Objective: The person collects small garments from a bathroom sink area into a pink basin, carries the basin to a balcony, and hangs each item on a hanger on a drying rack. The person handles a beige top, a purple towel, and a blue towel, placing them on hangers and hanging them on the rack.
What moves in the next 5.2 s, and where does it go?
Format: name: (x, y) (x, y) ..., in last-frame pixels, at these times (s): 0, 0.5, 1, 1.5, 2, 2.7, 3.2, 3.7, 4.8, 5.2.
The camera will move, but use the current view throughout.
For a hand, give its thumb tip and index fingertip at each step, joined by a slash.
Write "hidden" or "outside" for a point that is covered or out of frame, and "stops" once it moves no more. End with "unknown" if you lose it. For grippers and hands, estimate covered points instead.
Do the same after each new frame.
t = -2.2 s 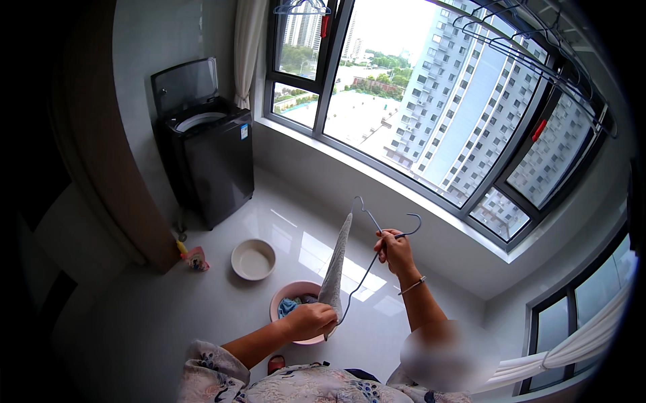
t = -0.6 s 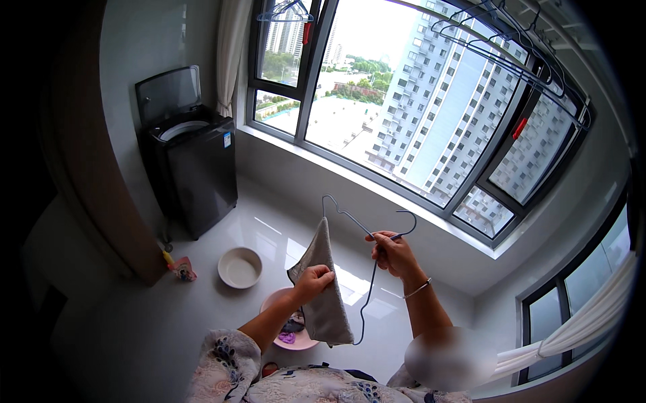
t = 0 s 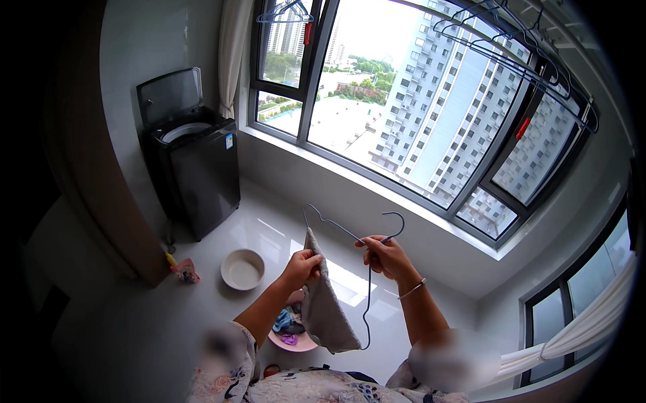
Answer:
beige towel: (325, 307) (327, 278) (334, 275) (339, 277) (376, 271) (482, 239) (515, 180) (505, 138) (503, 152) (503, 152)
blue wire hanger: (346, 264) (331, 228) (340, 217) (351, 221) (393, 212) (526, 164) (535, 121) (530, 90) (523, 96) (523, 96)
left hand: (320, 254)/(320, 259) (301, 236)/(305, 239) (311, 230)/(312, 236) (313, 227)/(316, 236) (291, 245)/(294, 250) (282, 271)/(284, 274) (295, 262)/(297, 264) (298, 273)/(300, 275) (263, 283)/(266, 285) (279, 294)/(280, 296)
right hand: (368, 237)/(360, 246) (367, 270)/(362, 276) (382, 256)/(375, 262) (398, 254)/(391, 262) (430, 249)/(422, 256) (550, 205)/(542, 215) (553, 137)/(549, 145) (544, 100)/(544, 106) (508, 170)/(511, 168) (392, 251)/(394, 247)

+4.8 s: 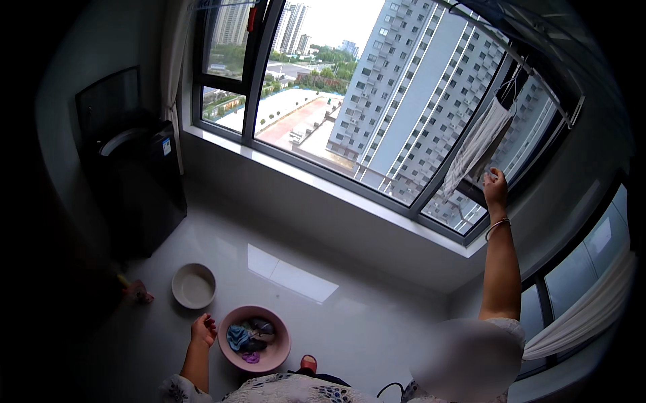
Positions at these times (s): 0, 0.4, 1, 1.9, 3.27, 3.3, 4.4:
purple towel: (262, 326) (262, 326) (262, 326) (261, 324) (251, 303) (250, 301) (230, 312)
left hand: (203, 315)/(206, 317) (221, 326)/(222, 328) (238, 335)/(239, 338) (236, 355)/(239, 355) (220, 319)/(221, 317) (221, 317)/(221, 314) (238, 291)/(246, 288)
right hand: (483, 173)/(486, 169) (340, 276)/(342, 270) (290, 332)/(289, 332) (272, 331)/(274, 325) (266, 302)/(271, 300) (266, 299)/(272, 297) (257, 306)/(251, 296)

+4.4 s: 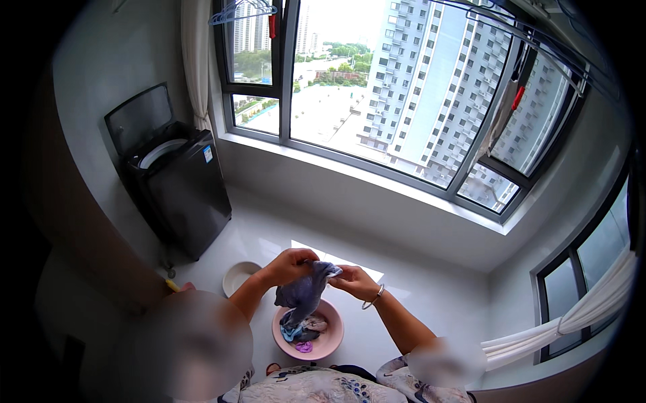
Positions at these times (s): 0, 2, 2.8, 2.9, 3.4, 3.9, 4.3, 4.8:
purple towel: (306, 289) (324, 283) (332, 284) (330, 275) (297, 261) (288, 259) (289, 263) (292, 270)
blue wire hanger: hidden hidden (543, 39) (543, 39) (543, 39) (543, 39) (543, 41) (551, 106)
left hand: (313, 269)/(320, 266) (271, 270)/(275, 268) (261, 231)/(267, 229) (251, 217)/(253, 208) (309, 250)/(308, 242) (304, 246)/(303, 241) (304, 248)/(302, 246) (302, 258)/(299, 259)
right hand: (332, 281)/(325, 273) (382, 265)/(382, 266) (409, 249)/(398, 249) (409, 252)/(396, 249) (378, 265)/(371, 251) (613, 113)/(600, 103) (574, 27)/(569, 35) (575, 116)/(569, 109)

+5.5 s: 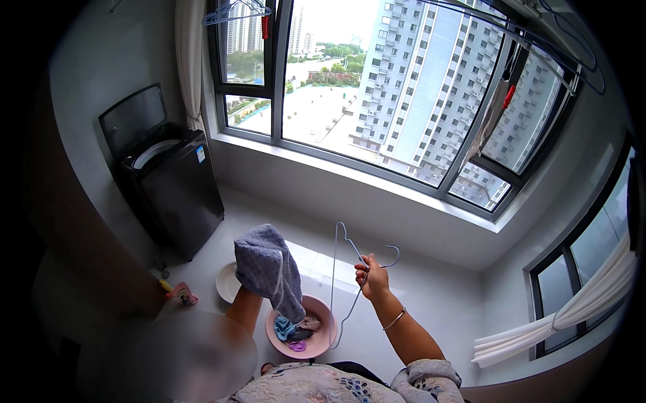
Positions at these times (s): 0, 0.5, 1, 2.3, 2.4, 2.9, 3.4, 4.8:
purple towel: (270, 267) (261, 270) (297, 276) (290, 301) (292, 299) (296, 294) (303, 288) (294, 265)
blue wire hanger: (350, 280) (320, 284) (317, 262) (320, 283) (322, 280) (321, 265) (334, 252) (304, 202)
left hand: (280, 251)/(274, 253) (271, 255)/(266, 255) (312, 279)/(310, 275) (275, 253)/(262, 242) (274, 252)/(259, 236) (265, 251)/(264, 239) (261, 236)/(258, 241) (244, 225)/(223, 236)
right hand: (372, 254)/(360, 257) (355, 261)/(337, 262) (342, 254)/(325, 255) (328, 254)/(315, 265) (332, 249)/(319, 259) (330, 233)/(318, 250) (353, 223)/(343, 232) (348, 257)/(351, 257)

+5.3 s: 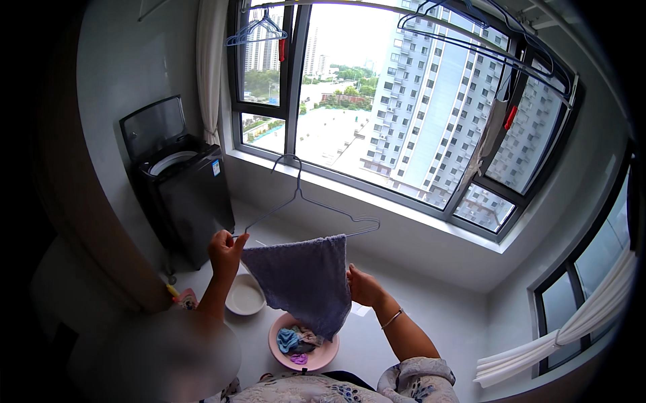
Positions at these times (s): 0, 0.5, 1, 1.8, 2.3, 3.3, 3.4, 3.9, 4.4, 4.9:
purple towel: (305, 279) (317, 290) (317, 271) (328, 285) (311, 273) (336, 265) (338, 269) (361, 282) (399, 283) (400, 264)
blue wire hanger: (301, 216) (320, 233) (321, 226) (328, 232) (327, 234) (354, 220) (352, 222) (382, 227) (415, 226) (423, 208)
left hand: (247, 235)/(229, 246) (266, 251)/(246, 261) (262, 236)/(242, 244) (273, 246)/(253, 255) (272, 226)/(253, 228) (282, 208)/(285, 214) (287, 212)/(288, 219) (314, 218)/(316, 224) (345, 221)/(349, 222) (353, 198)/(352, 195)
right hand: (348, 269)/(339, 273) (368, 244)/(359, 245) (382, 260)/(382, 261) (391, 258)/(390, 253) (379, 263)/(379, 265) (410, 262)/(402, 270) (409, 264)/(402, 272) (445, 270)/(432, 280) (473, 266)/(462, 270) (480, 249)/(467, 254)

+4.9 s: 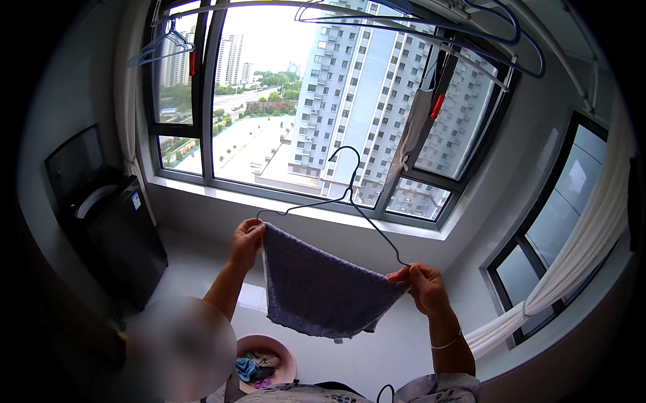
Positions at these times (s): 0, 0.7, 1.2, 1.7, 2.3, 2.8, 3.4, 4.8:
purple towel: (326, 288) (359, 219) (360, 165) (350, 124) (353, 102) (361, 128) (358, 118) (358, 118)
blue wire hanger: (341, 224) (383, 130) (383, 89) (377, 58) (382, 45) (381, 60) (388, 23) hidden
blue wire hanger: (439, 18) (439, 18) (439, 18) (439, 18) (439, 18) (439, 18) (439, 18) (313, 335)
left hand: (261, 224)/(260, 220) (314, 136)/(314, 134) (331, 91)/(332, 91) (328, 69)/(318, 62) (262, 95)/(258, 92) (237, 99)/(234, 96) (208, 178)/(212, 173) (217, 342)/(221, 342)
right hand: (414, 265)/(398, 273) (448, 177)/(432, 183) (440, 128)/(422, 129) (415, 86)/(402, 84) (385, 54)/(376, 57) (374, 67)/(375, 73) outside (317, 319)/(309, 325)

